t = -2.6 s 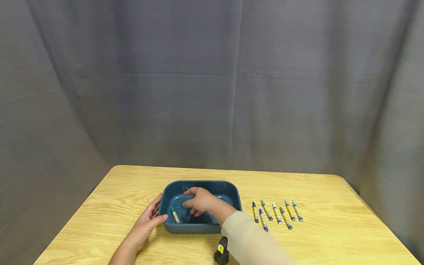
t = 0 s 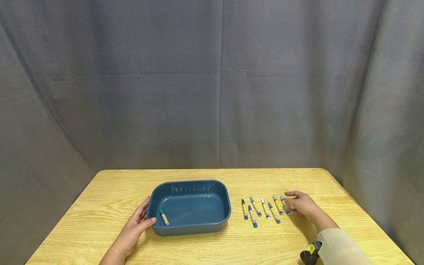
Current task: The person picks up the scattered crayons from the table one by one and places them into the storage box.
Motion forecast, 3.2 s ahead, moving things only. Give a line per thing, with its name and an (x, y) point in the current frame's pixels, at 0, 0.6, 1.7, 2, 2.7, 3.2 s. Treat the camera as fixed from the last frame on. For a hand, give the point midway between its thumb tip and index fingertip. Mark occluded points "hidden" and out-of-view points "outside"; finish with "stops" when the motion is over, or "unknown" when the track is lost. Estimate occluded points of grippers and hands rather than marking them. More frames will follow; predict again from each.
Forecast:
light blue crayon with yellow wrapper: (286, 205) (286, 205) (281, 194) (275, 189) (250, 181) (228, 180)
right hand: (282, 194) (280, 198) (278, 186) (272, 181) (249, 174) (229, 174)

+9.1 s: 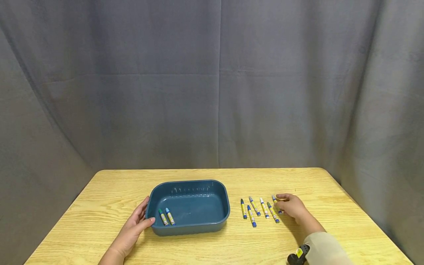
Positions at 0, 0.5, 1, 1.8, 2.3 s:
light gray crayon with yellow wrapper: (277, 205) (277, 204) (276, 200) (250, 183) (224, 182)
right hand: (273, 196) (273, 197) (273, 194) (249, 176) (225, 175)

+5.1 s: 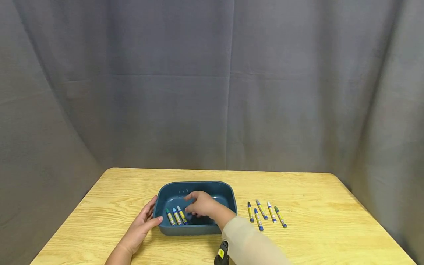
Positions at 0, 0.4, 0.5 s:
right hand: (187, 202) (199, 191) (202, 190)

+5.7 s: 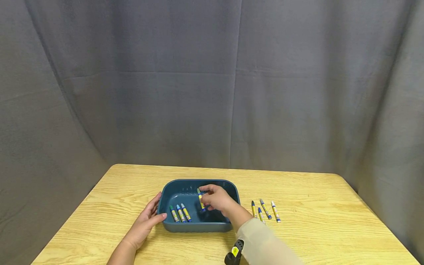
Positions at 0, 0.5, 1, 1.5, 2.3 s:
olive green crayon with yellow wrapper: (201, 200) (193, 209) (191, 211) stops
right hand: (201, 191) (193, 201) (191, 205) (191, 206) (205, 189)

